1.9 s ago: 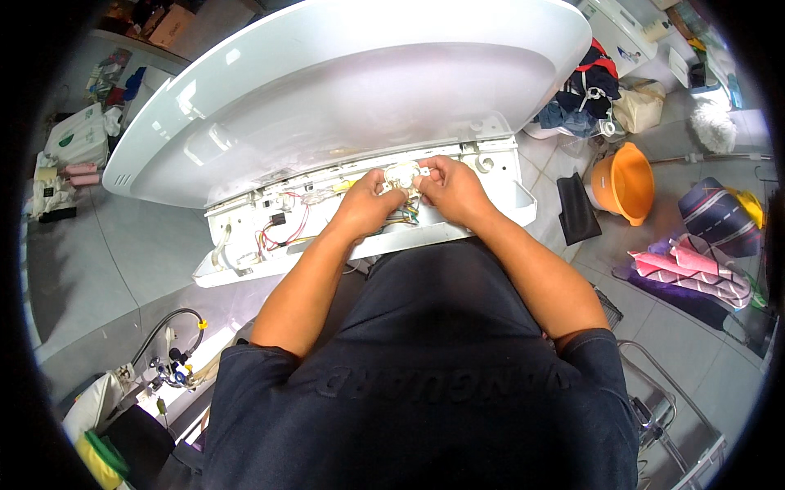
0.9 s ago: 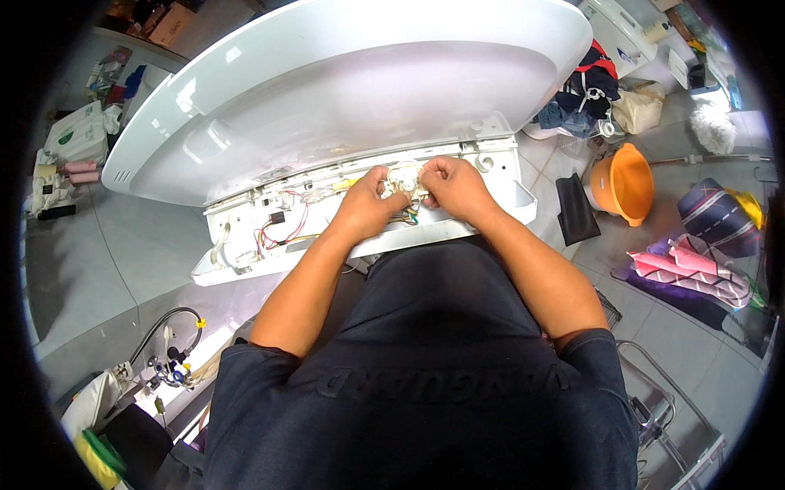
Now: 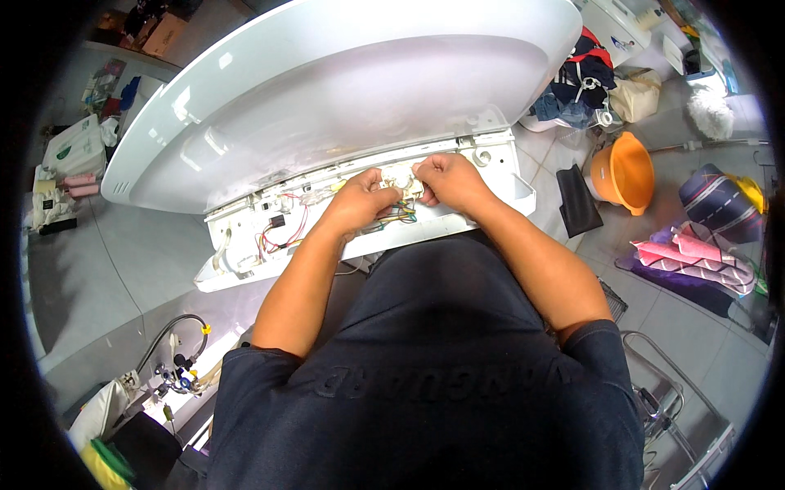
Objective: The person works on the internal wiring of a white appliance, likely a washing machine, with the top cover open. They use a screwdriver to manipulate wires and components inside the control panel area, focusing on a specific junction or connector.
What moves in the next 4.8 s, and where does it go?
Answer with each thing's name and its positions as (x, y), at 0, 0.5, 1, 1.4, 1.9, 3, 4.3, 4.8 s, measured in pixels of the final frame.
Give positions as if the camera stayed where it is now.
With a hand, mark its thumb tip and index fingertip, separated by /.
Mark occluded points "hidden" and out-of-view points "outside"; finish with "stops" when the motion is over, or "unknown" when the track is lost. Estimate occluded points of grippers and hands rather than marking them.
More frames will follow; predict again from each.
left hand: (401, 192)/(397, 189) (402, 193)/(395, 190) (403, 189)/(400, 185) (381, 169)/(389, 182) (374, 185)/(382, 173) (408, 197)/(410, 156) (395, 184)/(395, 159) (399, 175)/(402, 157)

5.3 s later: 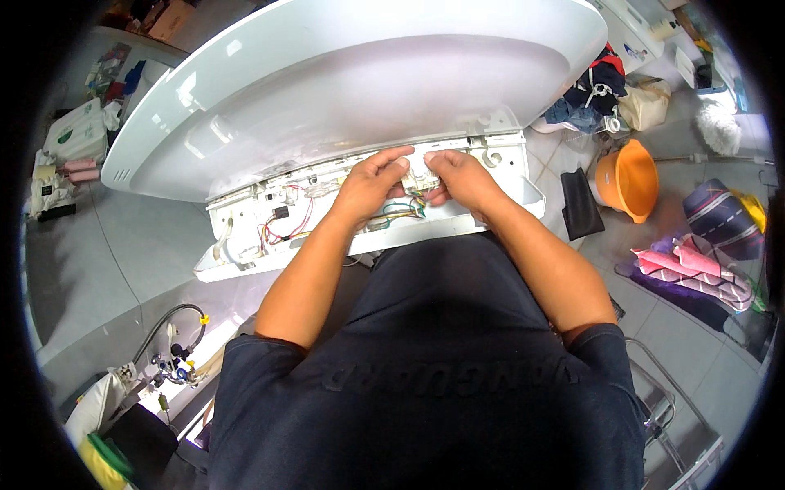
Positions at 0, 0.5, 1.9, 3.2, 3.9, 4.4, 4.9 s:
left hand: (406, 163)/(412, 152) (407, 167)/(410, 152) (409, 195)/(403, 165) (421, 207)/(421, 168) (425, 217)/(418, 160) (419, 207)/(414, 162) (419, 206)/(415, 162)
right hand: (425, 156)/(422, 166) (425, 160)/(424, 168) (426, 187)/(422, 172) (431, 194)/(426, 178) (429, 185)/(429, 178) stops

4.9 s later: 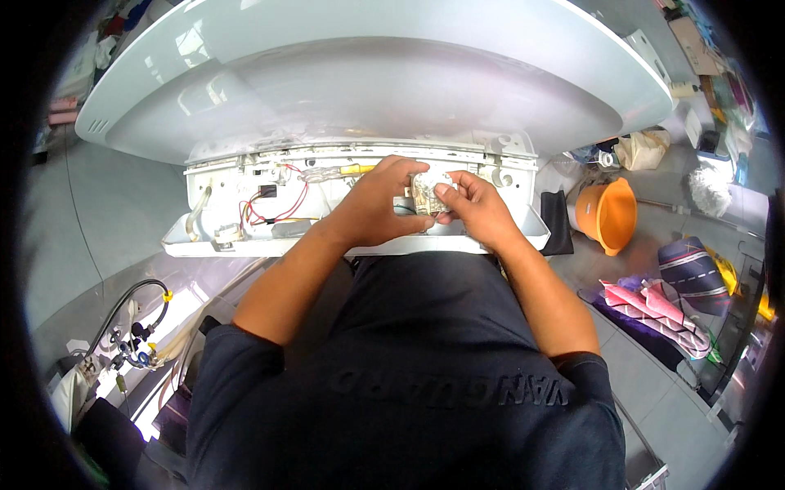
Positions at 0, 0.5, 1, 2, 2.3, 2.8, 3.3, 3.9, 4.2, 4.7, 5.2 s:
white and clear plastic timer switch: (430, 192) (431, 190) (429, 187) (430, 196) (428, 194) (413, 182) (418, 185) (433, 198) (443, 196) (452, 197) (458, 193)
left hand: (423, 213)/(429, 167) (420, 201)/(429, 171) (422, 212)/(421, 179) (415, 215)/(427, 180) (418, 212)/(428, 176) (403, 183)/(407, 172) (405, 187)/(416, 167) (416, 212)/(438, 180) (424, 212)/(450, 179) (431, 215)/(461, 178) (435, 209)/(464, 172)
right hand: (436, 187)/(433, 183) (436, 189)/(434, 178) (435, 201)/(435, 176) (432, 215)/(438, 181) (429, 212)/(439, 180) (439, 188)/(437, 172) (451, 167)/(436, 170) (450, 165)/(439, 183) (458, 165)/(446, 176) (459, 162)/(453, 183) (458, 157)/(466, 181)

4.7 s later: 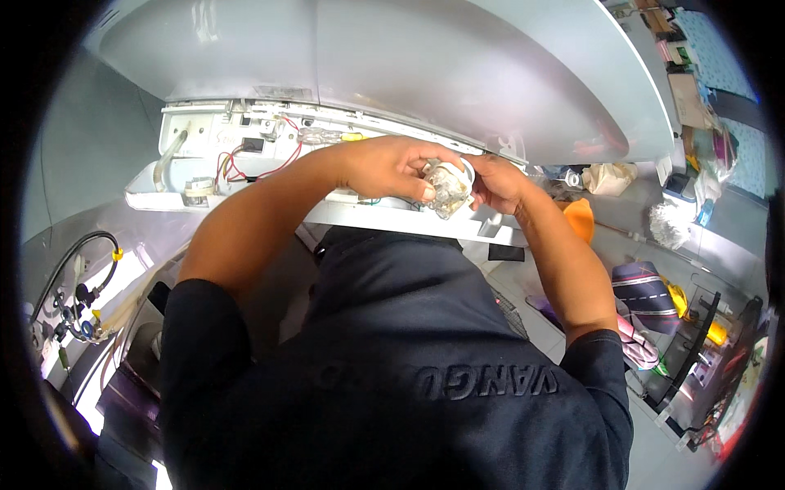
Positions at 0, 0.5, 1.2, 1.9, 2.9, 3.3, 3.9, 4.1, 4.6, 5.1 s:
white and clear plastic timer switch: (448, 186) (455, 183) (451, 181) (452, 183) (439, 170) (435, 161) (415, 158) (422, 161) (429, 165) (433, 167)
left hand: (434, 198)/(464, 169) (439, 193)/(469, 164) (438, 193)/(467, 162) (437, 196)/(469, 165) (434, 177)/(446, 152) (431, 174)/(431, 136) (414, 154)/(416, 139) (422, 155)/(429, 142) (426, 166)/(440, 148) (428, 163)/(441, 148)
right hand: (457, 154)/(445, 173) (458, 149)/(459, 173) (462, 148)/(455, 171) (455, 155)/(468, 176) (468, 158)/(458, 166) (458, 170)/(449, 170) (450, 178)/(447, 164) (455, 177)/(453, 160) (462, 166)/(448, 157) (454, 159)/(442, 164)

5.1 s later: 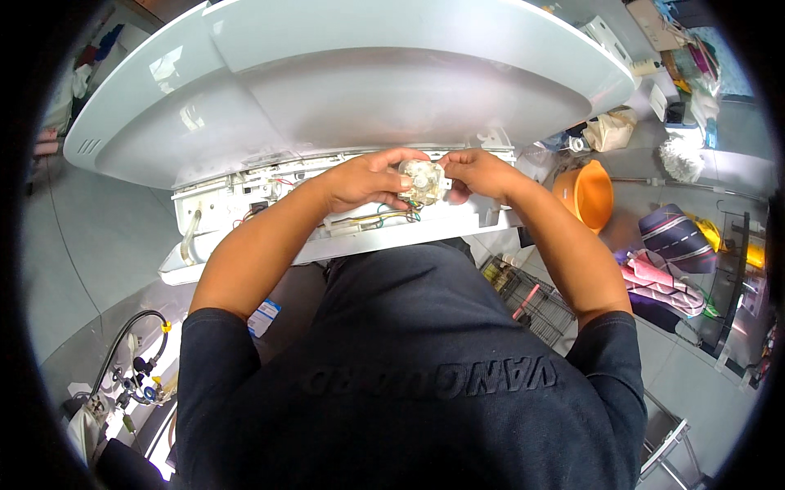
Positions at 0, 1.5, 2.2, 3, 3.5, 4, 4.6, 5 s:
white and clear plastic timer switch: (423, 181) (425, 180) (425, 174) (435, 169) (434, 170) (436, 170) (440, 171) (442, 175)
left hand: (412, 181)/(425, 162) (415, 181)/(432, 159) (418, 177)/(427, 155) (422, 198)/(428, 149) (420, 200)/(425, 149) (430, 195)/(422, 159) (432, 193)/(429, 159) (421, 191)/(423, 155)
right hand: (440, 168)/(433, 175) (438, 160)/(432, 172) (450, 165)/(449, 160) (443, 182)/(441, 169) (445, 190)/(442, 171) (444, 192)/(444, 173) (442, 191)/(440, 165) (443, 189)/(443, 166)

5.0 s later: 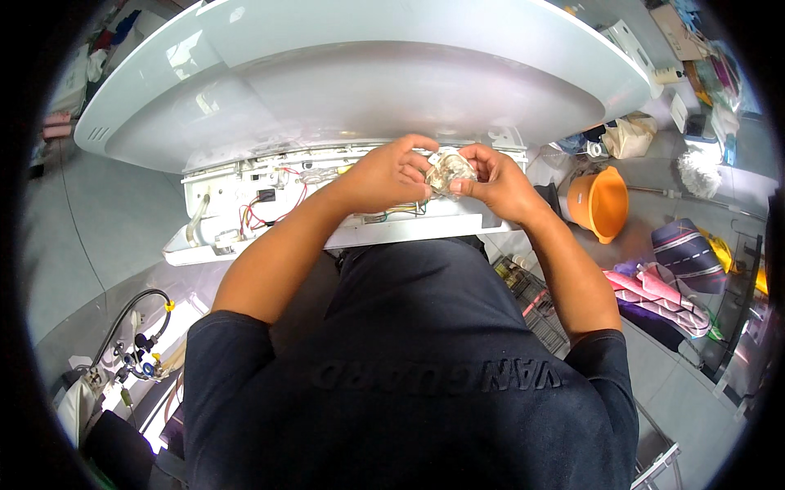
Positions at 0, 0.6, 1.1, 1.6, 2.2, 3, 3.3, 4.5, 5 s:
left hand: (427, 187)/(432, 151) (299, 158)/(304, 156) (253, 165)/(258, 166) (221, 162)/(226, 165) (303, 180)/(307, 175) (400, 200)/(398, 191) (400, 197)/(398, 192) (345, 173)/(351, 169) (352, 166)/(360, 165)
right hand: (450, 187)/(452, 163) (461, 189)/(461, 163) (462, 190)/(461, 162) (464, 190)/(463, 165) stops

